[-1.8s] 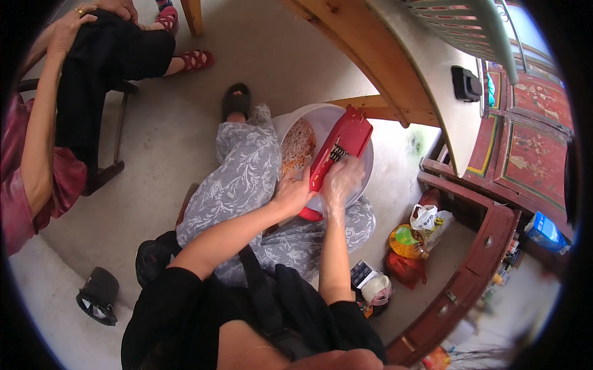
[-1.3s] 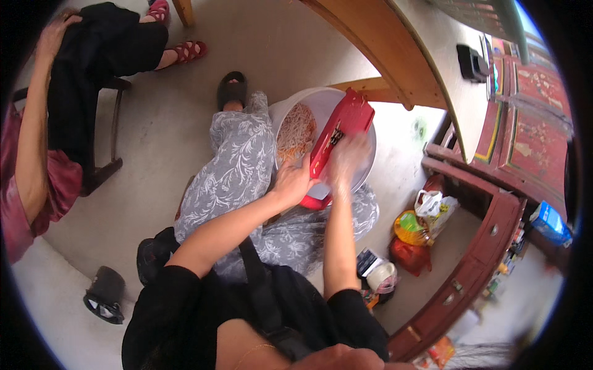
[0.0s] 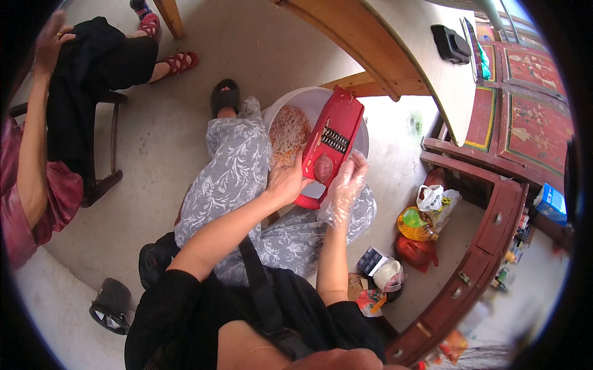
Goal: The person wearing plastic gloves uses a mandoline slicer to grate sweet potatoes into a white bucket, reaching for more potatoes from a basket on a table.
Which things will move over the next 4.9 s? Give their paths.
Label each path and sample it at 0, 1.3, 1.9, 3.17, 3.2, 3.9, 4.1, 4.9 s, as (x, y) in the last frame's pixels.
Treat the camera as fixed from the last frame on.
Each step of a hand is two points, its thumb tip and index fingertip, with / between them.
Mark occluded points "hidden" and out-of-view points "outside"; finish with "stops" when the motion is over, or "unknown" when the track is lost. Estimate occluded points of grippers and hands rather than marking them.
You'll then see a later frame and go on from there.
right hand: (344, 161)/(352, 154) (345, 134)/(349, 130) (337, 141)/(344, 137) (347, 122)/(354, 118) (350, 121)/(357, 117) (348, 113)/(353, 112) (331, 142)/(336, 135) (336, 131)/(337, 124)

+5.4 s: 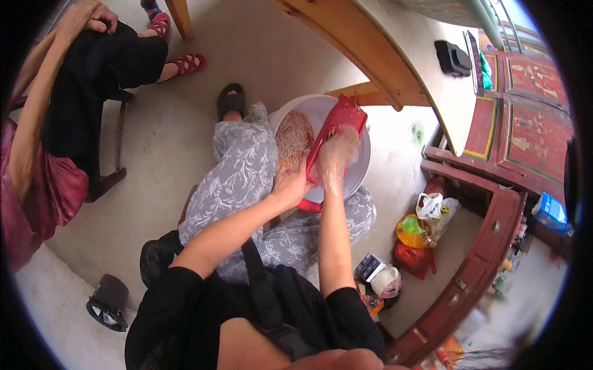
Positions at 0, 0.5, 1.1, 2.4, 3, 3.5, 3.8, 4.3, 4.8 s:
red mandoline slicer: (329, 140) (328, 148) (334, 143) (335, 147) (336, 152) (335, 151) (336, 153) stops
left hand: (313, 186)/(304, 155) (314, 187)/(307, 155) (315, 185)/(305, 154) (312, 185)/(303, 156) (312, 186)/(304, 159) (311, 183)/(304, 153) (312, 185)/(306, 154) (341, 244)/(342, 240) (352, 272)/(355, 268)
right hand: (340, 131)/(345, 125) (354, 122)/(356, 119) (345, 145)/(349, 141) (346, 152)/(358, 140) (364, 169)/(364, 153) (399, 198)/(384, 165) (404, 206)/(379, 158) (399, 203)/(377, 156) (393, 199)/(370, 156)

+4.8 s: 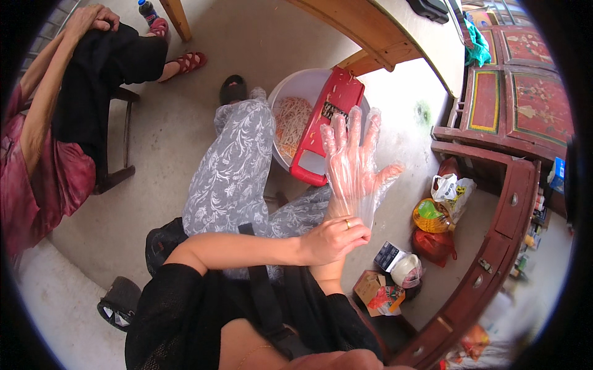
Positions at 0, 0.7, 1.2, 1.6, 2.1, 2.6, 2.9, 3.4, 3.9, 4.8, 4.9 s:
sweet potato piece: (334, 122) (332, 122) (344, 105) (341, 115) (338, 128) (344, 118) (347, 112) (352, 104) (335, 138) (334, 125) (335, 126)
left hand: (364, 242)/(366, 237) (310, 156)/(301, 135) stops
right hand: (397, 158)/(366, 115) (334, 120)/(343, 120) (350, 96)/(355, 99) (344, 105)/(349, 110) (340, 127)/(343, 125) (342, 117)/(342, 118) (347, 104)/(355, 105) (354, 96)/(361, 95) (335, 134)/(339, 136) (336, 124)/(341, 121) (336, 127)/(340, 123)

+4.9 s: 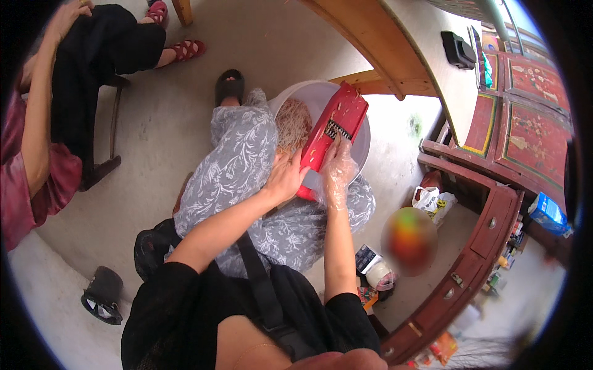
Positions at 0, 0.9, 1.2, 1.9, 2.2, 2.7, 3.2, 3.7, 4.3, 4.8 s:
red mandoline slicer: (335, 132) (333, 131) (331, 132) (335, 131) (335, 135) (335, 136) (333, 134) (334, 138) (312, 124) (323, 135)
left hand: (308, 168)/(302, 147) (308, 166)/(303, 146) (308, 167)/(303, 147) (308, 166)/(302, 146) (309, 167)/(303, 146) (307, 166)/(303, 147) (305, 168)/(300, 148) (304, 167)/(300, 149) (276, 151)/(272, 134) (290, 180)/(288, 148)
right hand: (336, 142)/(341, 137) (335, 136)/(341, 137) (336, 130)/(342, 130) (336, 138)/(339, 139) (339, 153)/(342, 148) (368, 154)/(358, 159) (317, 164)/(327, 147) (332, 180)/(338, 173) (309, 150)/(310, 147) (304, 165)/(305, 161)

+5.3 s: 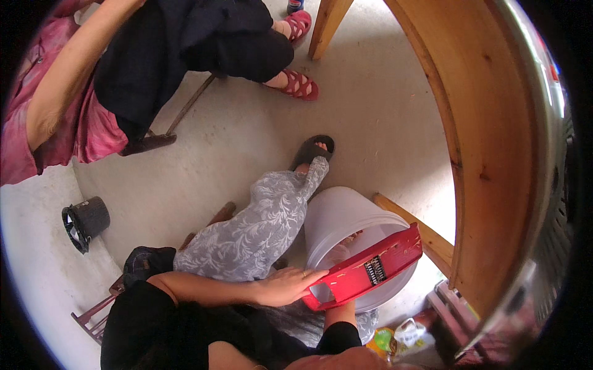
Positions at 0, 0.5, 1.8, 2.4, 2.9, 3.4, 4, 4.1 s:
red mandoline slicer: (369, 271) (367, 273) (360, 255) (366, 266) stops
left hand: (310, 293)/(327, 270) (308, 291)/(324, 269) (314, 260)/(327, 237) (324, 273)/(336, 249) (325, 282)/(339, 256) stops
right hand: (335, 273)/(339, 269) (333, 278)/(338, 274) (394, 307)/(392, 290) (379, 292)/(385, 288) (365, 285)/(373, 281) (366, 280)/(373, 278) (369, 277)/(372, 276) (364, 282)/(368, 280)

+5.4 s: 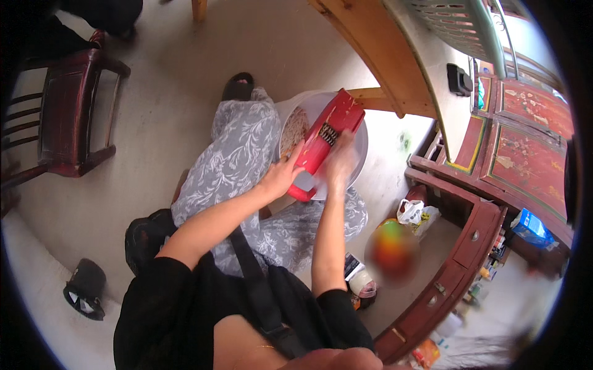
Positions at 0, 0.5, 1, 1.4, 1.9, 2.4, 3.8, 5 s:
right hand: (342, 145)/(343, 142) (341, 148)/(335, 148) (344, 150)/(341, 149) (346, 142)/(345, 146) (337, 153)/(336, 157) (340, 152)/(343, 150) (329, 160)/(332, 156) (347, 160)/(348, 159)

